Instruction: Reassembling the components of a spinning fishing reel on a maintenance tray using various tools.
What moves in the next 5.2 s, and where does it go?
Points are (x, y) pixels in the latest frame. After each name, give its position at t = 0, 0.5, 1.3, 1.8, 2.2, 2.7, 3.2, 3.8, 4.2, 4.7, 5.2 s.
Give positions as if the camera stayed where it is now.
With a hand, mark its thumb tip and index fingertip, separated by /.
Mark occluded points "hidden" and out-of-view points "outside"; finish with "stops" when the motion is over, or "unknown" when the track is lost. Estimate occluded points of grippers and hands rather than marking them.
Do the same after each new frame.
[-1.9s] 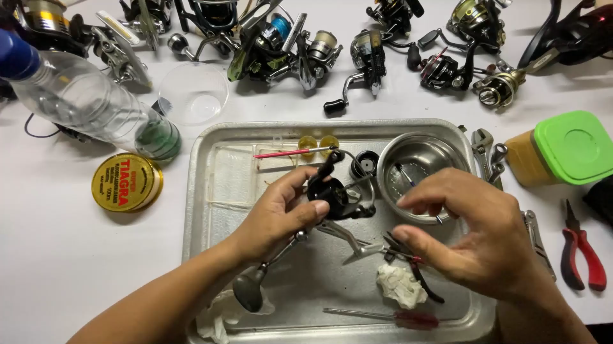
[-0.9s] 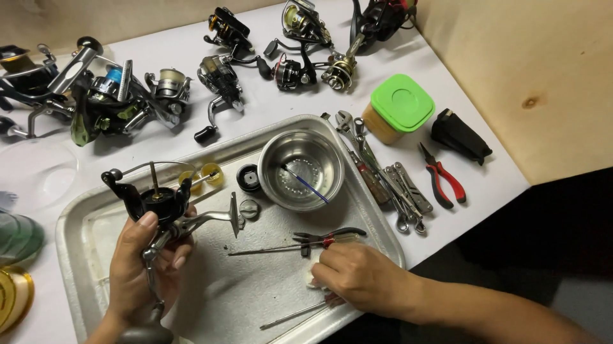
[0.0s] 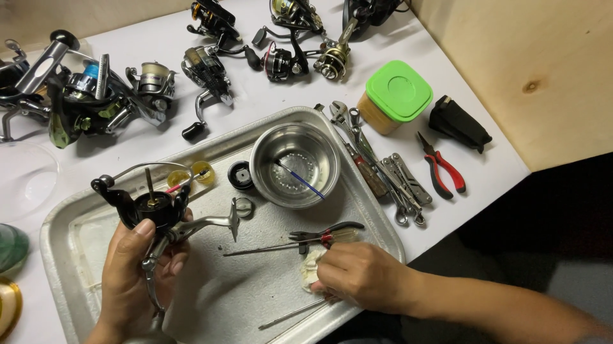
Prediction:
black spinning reel without spool: (158, 220) (164, 216) (179, 219) (184, 220) (187, 223) (187, 233) (181, 248) (177, 264) (185, 267) (185, 262) (185, 261)
offset steel ring wrench: (383, 165) (383, 165) (383, 165) (383, 165) (387, 166) (367, 176) (284, 233) (274, 254) (272, 262) (271, 253) (267, 252)
left hand: (148, 224)/(167, 206) (157, 225)/(170, 202) (179, 226)/(179, 188) (182, 231)/(183, 197) (189, 235)/(186, 201) (196, 250)/(185, 217) (197, 266)/(169, 234) (205, 284)/(163, 248) (215, 278)/(167, 253) (207, 280)/(173, 243) (206, 279)/(186, 237)
right hand: (307, 283)/(337, 281) (375, 162)/(377, 151) (374, 157)/(382, 155) (374, 155)/(382, 152) (378, 146)/(379, 156) (378, 182)/(362, 182) (295, 242)/(285, 237) (281, 261)/(278, 258) (276, 267)/(281, 266) (276, 260)/(279, 258) (274, 257)/(274, 257)

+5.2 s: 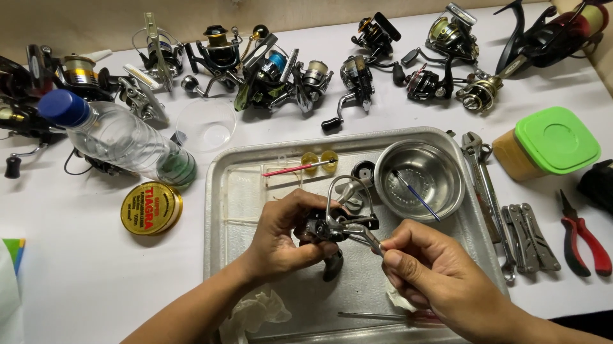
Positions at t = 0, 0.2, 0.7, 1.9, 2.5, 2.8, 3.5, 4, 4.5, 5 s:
black spinning reel without spool: (324, 228) (323, 228) (324, 230) (311, 201) (284, 185) (281, 180) (274, 175) (244, 163) (212, 158) (227, 168)
offset steel ring wrench: (380, 250) (380, 250) (381, 252) (490, 200) (512, 206) (509, 208) (479, 196) stops
long screwdriver with clear yellowish and red handle: (393, 253) (393, 253) (393, 253) (393, 253) (393, 253) (393, 253) (393, 253) (393, 253) (362, 240) (361, 237)
left hand: (334, 250)/(330, 210) (335, 249)/(333, 211) (334, 252)/(335, 214) (314, 211)/(307, 193) (276, 187)/(282, 174) (274, 181)/(279, 174) (265, 170)/(280, 166) (226, 159)/(249, 158) (187, 154)/(223, 144) (205, 163)/(241, 158)
right hand: (388, 257)/(387, 257) (387, 258)/(388, 259) (388, 260)/(389, 263) (498, 219)/(500, 207) (509, 208)/(514, 196) (509, 204)/(511, 190) (495, 197)/(501, 191) (451, 212)/(460, 212) (364, 241)/(380, 244) (368, 242)/(377, 245)

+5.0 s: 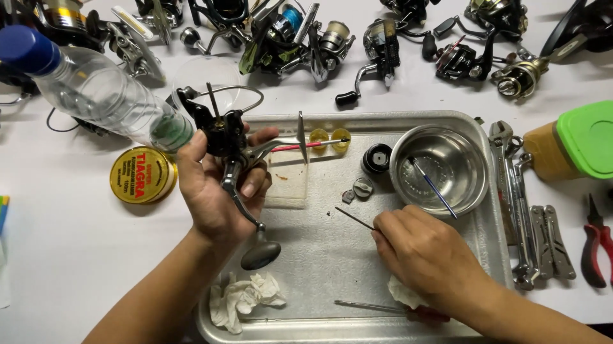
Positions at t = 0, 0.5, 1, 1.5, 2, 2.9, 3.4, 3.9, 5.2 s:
black spinning reel without spool: (227, 141) (245, 157) (261, 164) (306, 221) (307, 214) (313, 209) (326, 231) (329, 252) (326, 256)
long screwdriver with clear yellowish and red handle: (369, 227) (335, 214) (359, 215) (447, 193) (440, 197) (449, 192) (448, 202) hidden (378, 237)
left hand: (202, 134)/(243, 131) (225, 149)/(253, 153) (251, 159)/(270, 156) (302, 230)/(331, 209) (301, 209)/(330, 198) (306, 201)/(335, 197) (325, 223)/(354, 221) (338, 228)/(349, 245) (334, 226)/(330, 247)
right hand: (377, 234)/(386, 238) (332, 221)/(332, 208) (348, 233)/(352, 232) (399, 215)/(398, 218) (394, 219)/(394, 219) (396, 213)/(389, 203) (400, 214)/(397, 216) (360, 242)/(352, 240) (340, 246)/(336, 246)

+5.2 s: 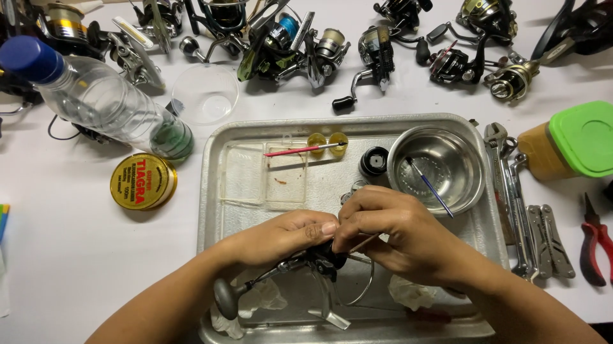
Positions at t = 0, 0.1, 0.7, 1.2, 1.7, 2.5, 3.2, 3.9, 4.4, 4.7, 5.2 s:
black spinning reel without spool: (326, 258) (324, 258) (326, 259) (327, 259) (324, 245) (296, 198) (283, 185) (276, 204) (297, 246) (305, 254) (307, 251)
long screwdriver with clear yellowish and red handle: (375, 237) (376, 237) (381, 211) (383, 208) (434, 175) (408, 240) (370, 281) (346, 276) (446, 220) (387, 197) (376, 201)
tiny dark screw: hidden hidden hidden hidden hidden (346, 267) (346, 267) (341, 247) (337, 229) (334, 217) (327, 216)
left hand: (333, 228)/(329, 249) (334, 228)/(332, 250) (336, 232)/(334, 254) (336, 231)/(329, 252) (330, 217)/(319, 239) (290, 169)/(315, 180) (267, 157)/(305, 168) (272, 160)/(304, 186) (318, 207)/(328, 230) (328, 217)/(339, 228) (328, 217)/(326, 228)
right hand: (338, 247)/(334, 247) (338, 245)/(335, 249) (337, 251)/(341, 242) (342, 246)/(340, 236) (410, 171)/(387, 199) (417, 255)/(403, 246) (366, 277)/(363, 267) (352, 266)/(353, 264) (392, 245)/(395, 243) (337, 220)/(334, 219) (329, 218)/(327, 214)

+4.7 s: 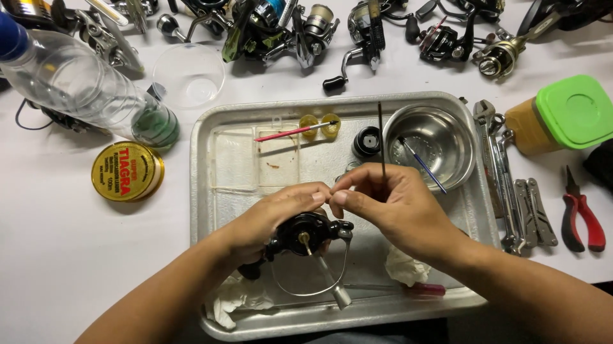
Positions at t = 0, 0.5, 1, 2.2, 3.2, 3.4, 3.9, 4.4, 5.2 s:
black spinning reel without spool: (303, 235) (305, 233) (296, 229) (284, 243) (298, 243) (297, 240) (295, 234) (297, 220) (306, 214)
long screwdriver with clear yellowish and red handle: (384, 174) (372, 179) (396, 174) (412, 195) (412, 197) (407, 203) (406, 203) (436, 190) (418, 208)
tiny dark screw: (331, 196) (323, 196) hidden (326, 207) (331, 208) (329, 206) (326, 197) (352, 184) (324, 208)
left hand: (325, 196)/(336, 208) (325, 197)/(323, 209) (319, 195)/(315, 209) (320, 207)/(315, 227) (327, 206)/(320, 225) (328, 203)/(317, 222) (325, 196)/(313, 215) (313, 176)/(313, 202) (309, 169)/(313, 198)
right hand: (334, 199)/(331, 198) (326, 198)/(324, 194) (386, 188)/(360, 191) (444, 193)/(423, 182) (446, 189)/(418, 188) (436, 207)/(410, 199) (437, 208)/(409, 198) (465, 196)/(446, 184) (448, 214)/(426, 198)

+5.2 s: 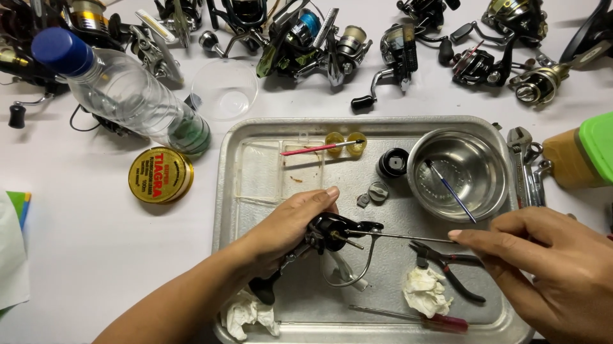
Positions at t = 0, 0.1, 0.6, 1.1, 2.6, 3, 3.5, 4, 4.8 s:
black spinning reel without spool: (328, 234) (327, 233) (328, 233) (331, 236) (333, 234) (333, 235) (333, 242) (328, 245) (311, 237)
long screwdriver with clear yellowish and red handle: (445, 241) (443, 240) (433, 236) (441, 244) (456, 263) (469, 256) (468, 266) (480, 280) (471, 271)
left hand: (334, 189)/(335, 217) (335, 189)/(333, 219) (335, 188)/(332, 217) (336, 189)/(322, 217) (341, 196)/(323, 219) (341, 194)/(323, 219) (343, 205)/(359, 224) (333, 221)/(350, 222) (310, 219)/(328, 207)
right hand: (478, 250)/(455, 231) (474, 247)/(450, 229) (465, 239)/(439, 227) (484, 257)/(452, 230) (478, 285)/(489, 266) (477, 267)/(512, 252) (508, 286)/(526, 263) (537, 311)/(545, 269) (508, 289)/(510, 270)

